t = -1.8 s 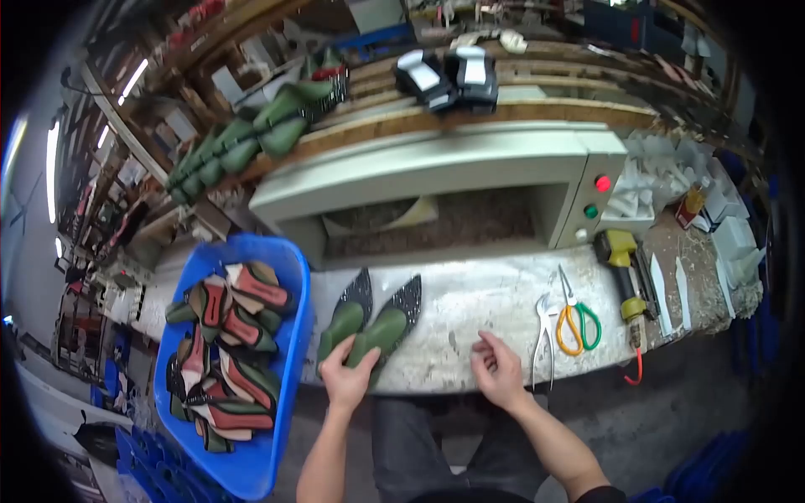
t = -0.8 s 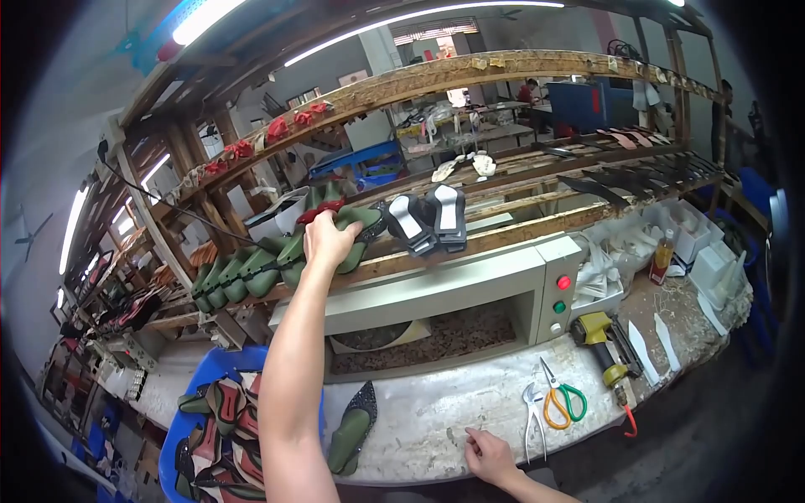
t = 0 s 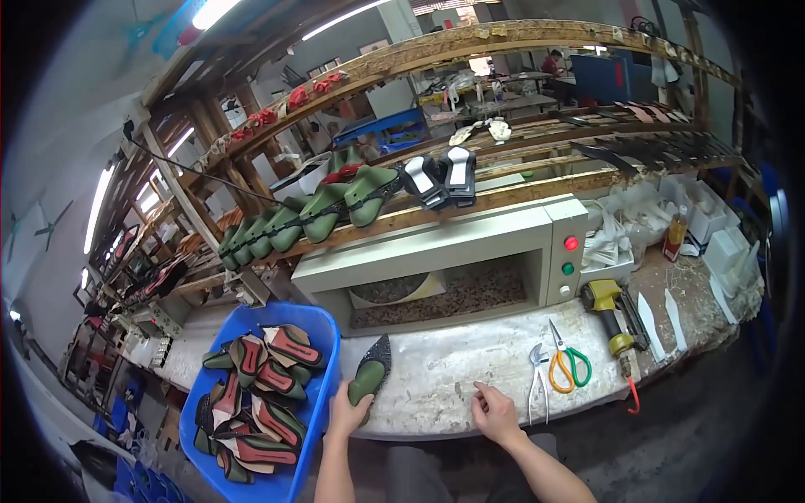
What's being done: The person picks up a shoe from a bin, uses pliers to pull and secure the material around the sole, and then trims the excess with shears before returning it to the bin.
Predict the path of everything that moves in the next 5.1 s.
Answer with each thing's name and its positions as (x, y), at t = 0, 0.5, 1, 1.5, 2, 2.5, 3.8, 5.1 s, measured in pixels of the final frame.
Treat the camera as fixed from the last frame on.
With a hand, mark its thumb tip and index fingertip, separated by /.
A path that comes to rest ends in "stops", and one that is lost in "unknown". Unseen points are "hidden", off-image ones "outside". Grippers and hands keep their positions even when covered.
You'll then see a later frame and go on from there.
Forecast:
black studded shoe on green last: (369, 373) (505, 225) (502, 156) (486, 167) stops
black studded shoe on green last: hidden hidden hidden hidden hidden hidden (443, 412) (506, 405)
metal lasting pliers: (538, 375) (538, 375) (538, 375) (538, 375) (538, 375) (538, 375) (545, 368) (501, 441)
left hand: (367, 400)/(353, 385) (490, 271)/(477, 239) (502, 151)/(485, 148) (349, 310)/(342, 268) (222, 410)/(216, 403) (243, 337)/(234, 335) (441, 426)/(413, 395) (485, 428)/(499, 403)
right hand: (477, 401)/(475, 387) (480, 409)/(478, 394) (479, 408)/(477, 395) (481, 406)/(478, 394) (471, 397)/(467, 386) (474, 398)/(468, 390) (548, 378)/(550, 367) (511, 439)/(519, 435)

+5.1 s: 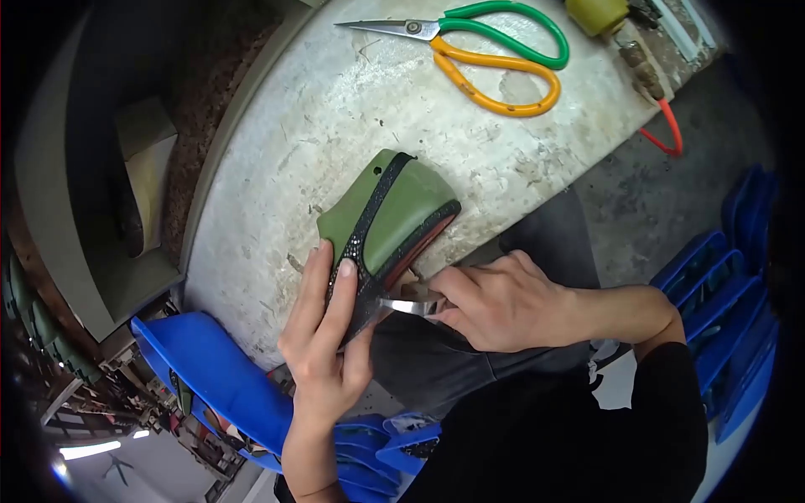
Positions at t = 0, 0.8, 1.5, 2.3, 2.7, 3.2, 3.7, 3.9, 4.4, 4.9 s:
black studded shoe on green last: (377, 239) (382, 240) (360, 270) (338, 286) (343, 283) (366, 270) (378, 260) (381, 251) (373, 259) (365, 256)
metal lasting pliers: (421, 306) (394, 287) (428, 334) (377, 330) (385, 332) (384, 331) (379, 325) (385, 323) (433, 370) (402, 315)
left hand: (367, 313)/(351, 258) (371, 315)/(345, 224) (335, 333)/(294, 295) (323, 342)/(293, 295) (314, 347)/(309, 291) (327, 339)/(321, 287) (333, 333)/(326, 282) (343, 328)/(325, 278) (352, 330)/(327, 277) (349, 332)/(321, 274)
right hand: (437, 301)/(448, 284) (405, 324)/(409, 304) (425, 375)/(428, 355) (397, 341)/(393, 332) (401, 355)/(396, 344) (405, 355)/(410, 341) (409, 348)/(422, 333) (413, 347)/(425, 332) (420, 406)/(430, 389) (384, 341)/(383, 325)

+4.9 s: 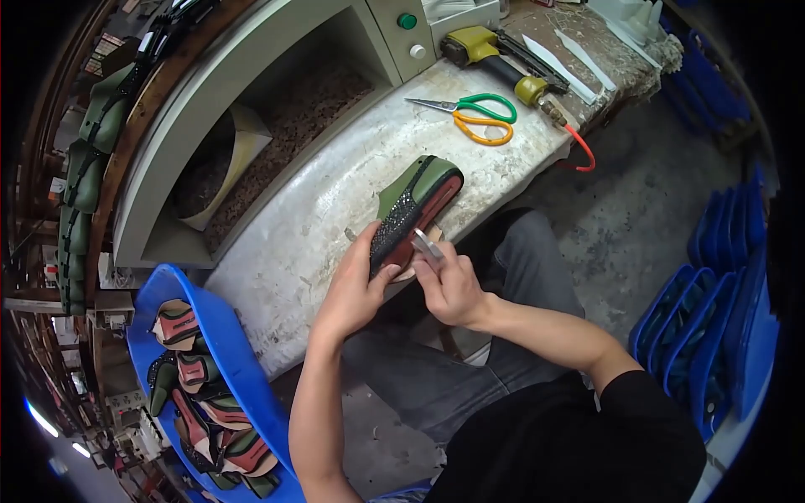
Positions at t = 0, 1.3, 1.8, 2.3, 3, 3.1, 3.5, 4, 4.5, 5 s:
metal lasting pliers: (430, 249) (397, 262) (408, 284) (406, 281) (408, 281) (388, 274) (395, 249) (412, 236) (437, 202) (495, 186)
left hand: (389, 274)/(379, 227) (392, 281)/(379, 230) (375, 272)/(371, 244) (378, 272)/(373, 244) (371, 283)/(363, 252) (371, 285)/(362, 254) (370, 279)/(360, 251) (378, 276)/(362, 249) (394, 257)/(372, 230) (381, 239)/(372, 222)
right hand: (419, 265)/(419, 252) (408, 281)/(408, 270) (414, 306)/(418, 300) (414, 304)/(422, 297) (408, 300)/(406, 277) (403, 294)/(399, 275) (401, 270)/(399, 255) (410, 262)/(411, 253) (430, 230)/(428, 233) (474, 194)/(477, 180)

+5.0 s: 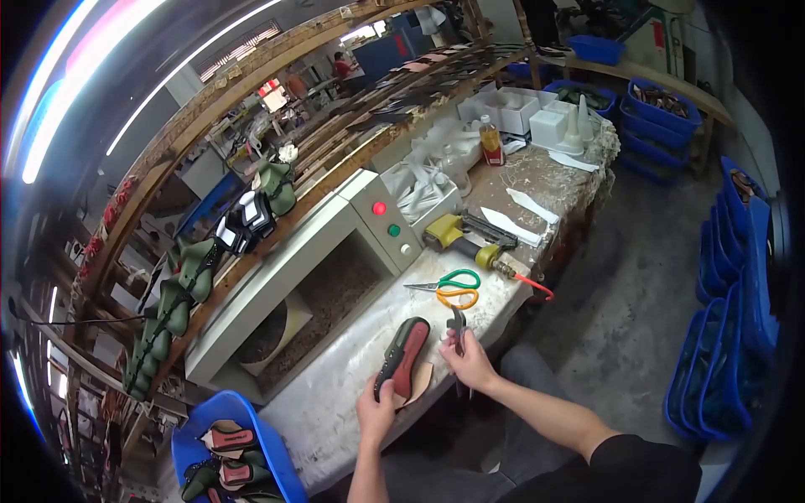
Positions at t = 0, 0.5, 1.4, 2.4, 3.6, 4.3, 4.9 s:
black studded shoe on green last: (402, 361) (416, 401) (426, 355) (415, 352) (410, 349) (408, 353) hidden
metal lasting pliers: (459, 337) (473, 337) (469, 383) (424, 376) (445, 361) (465, 355) (448, 351)
left hand: (386, 385)/(381, 375) (340, 445)/(372, 415) (409, 384)/(407, 353) (401, 379)/(393, 346) (406, 365)/(393, 342) (406, 368)/(393, 337) unknown
right hand: (444, 346)/(447, 336) (465, 343)/(460, 336) (470, 394)/(469, 392) (439, 383)/(437, 375) (444, 380)/(440, 368) (458, 372)/(459, 366) (452, 368)/(454, 371)

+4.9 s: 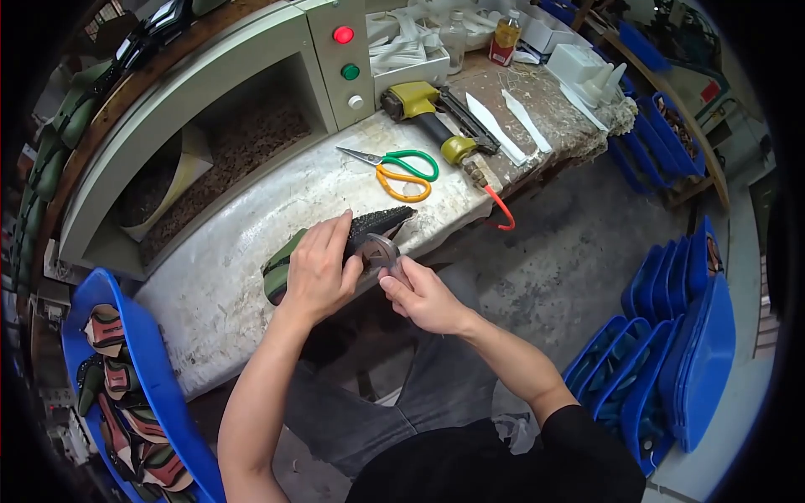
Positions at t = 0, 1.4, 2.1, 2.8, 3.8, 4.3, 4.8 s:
metal lasting pliers: (384, 258) (395, 269) (387, 273) (375, 271) (379, 264) (419, 282) (390, 245)
right hand: (384, 285)/(384, 288) (398, 290)/(405, 285) (395, 295)/(401, 291) (377, 285)/(382, 275) (382, 285)/(388, 281) (414, 306)/(412, 308) (391, 275)/(398, 263)

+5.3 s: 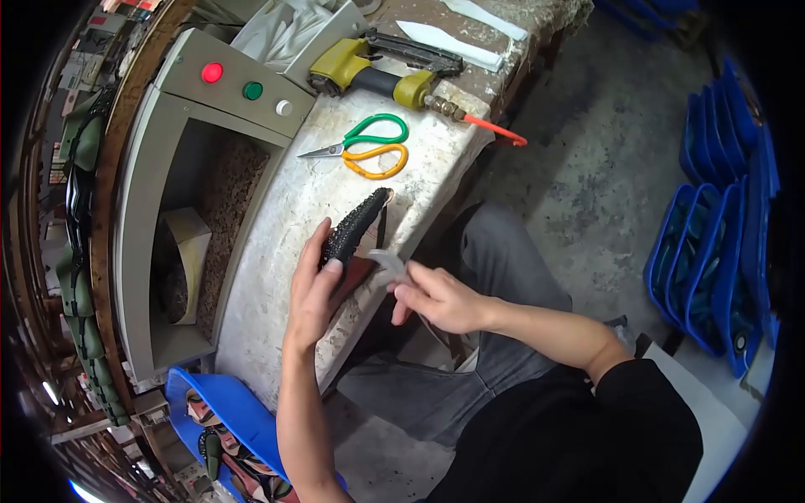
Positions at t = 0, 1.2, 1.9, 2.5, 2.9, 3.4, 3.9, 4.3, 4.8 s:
metal lasting pliers: (394, 269) (410, 286) (379, 237) (364, 223) (395, 197) (385, 206) (396, 211) (389, 214) (387, 197)
left hand: (345, 262)/(334, 228) (347, 276)/(327, 228) (341, 271)/(326, 215) (338, 267)/(324, 216) (342, 239)/(320, 218) (339, 233)/(317, 224) (345, 269)/(319, 230) (340, 266)/(317, 221) (342, 266)/(316, 222)
right hand: (399, 287)/(399, 287) (395, 309)/(392, 284) (358, 262)/(359, 246) (362, 241)/(365, 238) (370, 220)/(371, 226) (379, 222)/(381, 217) (405, 227)/(390, 182) (394, 241)/(387, 201) (389, 212)/(386, 178)

